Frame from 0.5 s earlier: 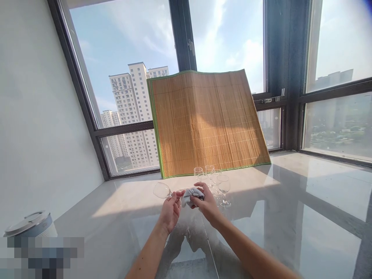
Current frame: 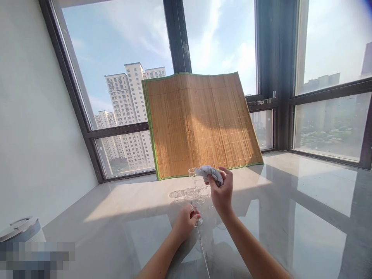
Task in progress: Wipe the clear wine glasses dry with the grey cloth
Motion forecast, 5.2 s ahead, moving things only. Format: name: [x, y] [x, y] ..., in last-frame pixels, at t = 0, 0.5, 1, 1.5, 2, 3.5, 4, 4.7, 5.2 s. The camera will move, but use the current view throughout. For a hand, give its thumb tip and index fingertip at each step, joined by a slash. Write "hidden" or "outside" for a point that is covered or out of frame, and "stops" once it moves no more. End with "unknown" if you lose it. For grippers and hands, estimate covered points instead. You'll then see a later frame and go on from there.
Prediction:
grey cloth: [209, 174] [217, 171] [235, 176] [231, 179] stops
clear wine glass: [194, 198] [199, 190] [199, 191] [199, 191] [195, 196] [165, 182] stops
clear wine glass: hidden hidden [206, 187] [206, 187] [206, 187] [206, 187] [206, 187] [194, 191] [163, 188]
left hand: [200, 216]/[199, 217] [202, 208]/[198, 204] [186, 201]/[183, 211] [206, 221]/[207, 209] [205, 221]/[206, 215] [171, 201]/[169, 201] [203, 211]/[201, 197] [203, 214]/[202, 207] [173, 199]/[170, 199]
right hand: [210, 174]/[219, 168] [217, 170]/[226, 167] [237, 176]/[242, 172] [231, 179]/[235, 173] stops

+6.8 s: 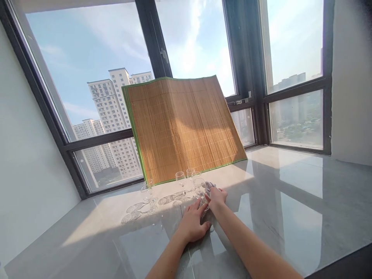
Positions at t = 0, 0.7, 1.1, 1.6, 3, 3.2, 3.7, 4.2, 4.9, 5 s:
grey cloth: [208, 188] [215, 182] [214, 181] [211, 183] [201, 186] [197, 187] [199, 187] stops
clear wine glass: [201, 194] [198, 198] [163, 203] [144, 208] stops
clear wine glass: [198, 183] [198, 183] [198, 183] [198, 183] [196, 188] [191, 189] [165, 190] [160, 189] stops
left hand: [210, 226]/[210, 204] [207, 227]/[204, 207] [172, 234]/[170, 217] [156, 237]/[151, 222] [201, 212]/[200, 196] [201, 212]/[198, 195] [173, 198]/[172, 194] [172, 204]/[168, 197] [173, 205]/[171, 201] [180, 204]/[180, 198]
right hand: [211, 185]/[218, 186] [216, 182]/[222, 180] [215, 182]/[220, 178] [211, 183]/[218, 179] [201, 183]/[207, 181] stops

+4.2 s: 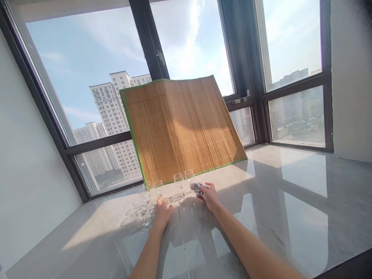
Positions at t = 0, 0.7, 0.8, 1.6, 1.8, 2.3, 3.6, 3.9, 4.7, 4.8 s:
grey cloth: [197, 188] [198, 188] [199, 189] [198, 188] [197, 188] [199, 188] [197, 191] [194, 192] [188, 201] [189, 202]
clear wine glass: [179, 182] [179, 182] [179, 182] [180, 187] [173, 194] [163, 196] [157, 199] stops
clear wine glass: [189, 178] [189, 178] [189, 178] [189, 178] [189, 178] [189, 178] [189, 178] [190, 179] [180, 192] [180, 192]
left hand: [170, 206]/[166, 199] [171, 207]/[169, 203] [179, 206]/[179, 200] [188, 208]/[184, 199] [186, 212]/[181, 203] [176, 211]/[171, 206] [179, 215]/[176, 212] [182, 211]/[181, 206] [182, 210]/[184, 204] [185, 209]/[186, 205]
right hand: [198, 185]/[205, 183] [199, 185]/[206, 182] [198, 186]/[204, 183] [198, 186]/[203, 182] [198, 187]/[203, 182] [198, 186]/[204, 181] [198, 190]/[201, 180] [194, 192]/[196, 179] [191, 203]/[184, 189] [191, 203]/[185, 189]

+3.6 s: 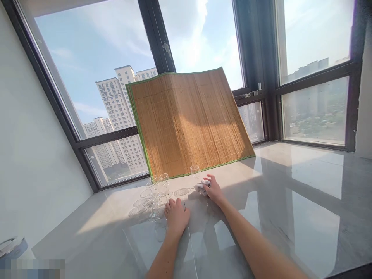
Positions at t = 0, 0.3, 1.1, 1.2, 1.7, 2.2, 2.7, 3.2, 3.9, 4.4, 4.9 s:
grey cloth: [202, 187] [199, 187] [193, 196] [194, 197] [194, 197] [195, 193] [196, 194] [196, 190] [196, 190] [202, 184] [203, 184]
clear wine glass: [195, 174] [195, 175] [185, 187] [185, 187] [183, 186] [167, 193] [164, 196] [164, 200] stops
left hand: [184, 208]/[181, 206] [188, 205]/[186, 200] [187, 204]/[189, 199] [190, 204]/[192, 199] [190, 197]/[191, 192] [177, 199]/[177, 197] [180, 204]/[173, 201] [189, 209]/[178, 202] [185, 211]/[174, 205] [172, 205]/[172, 205] [163, 210]/[156, 208]
right hand: [204, 186]/[206, 176] [199, 188]/[201, 174] [196, 198]/[190, 184] [197, 198]/[190, 185] [196, 197]/[190, 184] [198, 192]/[195, 180] [199, 193]/[196, 180] [199, 192]/[196, 178] [199, 190]/[197, 178] [204, 184]/[208, 174] [205, 182]/[211, 173]

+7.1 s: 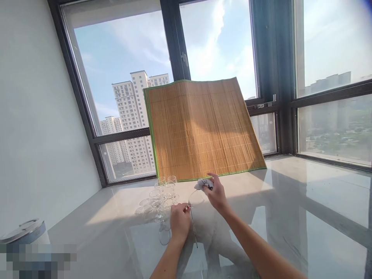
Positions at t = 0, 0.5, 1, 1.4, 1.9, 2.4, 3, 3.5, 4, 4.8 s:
grey cloth: [203, 184] [200, 202] [200, 193] [195, 203] [192, 208] [195, 202] [209, 192] [210, 193] [203, 201] [207, 202]
clear wine glass: [156, 201] [156, 201] [156, 201] [156, 201] [156, 201] [156, 201] [155, 203] [166, 197] [169, 196] [174, 198]
clear wine glass: [195, 199] [194, 206] [185, 193] [178, 194] [184, 197] [195, 190] [211, 181] stops
left hand: [187, 209]/[191, 208] [184, 210]/[190, 205] [190, 199]/[192, 205] [185, 197]/[186, 206] [190, 211]/[194, 210] [171, 205]/[170, 197] [161, 209]/[150, 206] [168, 208]/[165, 201] [170, 208]/[168, 201] [174, 209]/[175, 202]
right hand: [205, 186]/[206, 176] [202, 202]/[198, 188] [200, 192]/[203, 183] [196, 204]/[194, 191] [194, 210]/[191, 194] [197, 203]/[199, 189] [211, 193]/[216, 181] [212, 193]/[218, 183] [204, 202]/[213, 189] [207, 199]/[207, 189]

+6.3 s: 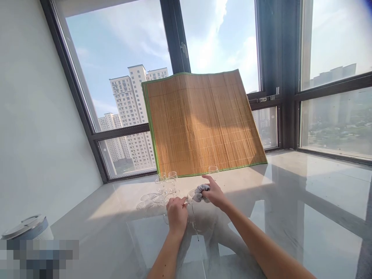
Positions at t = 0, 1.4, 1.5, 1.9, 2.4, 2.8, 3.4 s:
grey cloth: [201, 192] [193, 201] [197, 202] [199, 193] [190, 208] [183, 220] [184, 216]
clear wine glass: [191, 198] [178, 188] [176, 189] [192, 198] [184, 201] [188, 191] [188, 191]
left hand: [184, 204]/[188, 199] [186, 193]/[186, 200] [183, 191]/[183, 201] [188, 202]/[188, 208] [175, 207]/[177, 203] [174, 201]/[177, 198] [177, 200]/[174, 197]
right hand: [204, 193]/[201, 177] [195, 205]/[193, 190] [198, 204]/[195, 192] [202, 194]/[196, 180] [195, 210]/[186, 202] [191, 224]/[181, 213] [192, 217]/[187, 211]

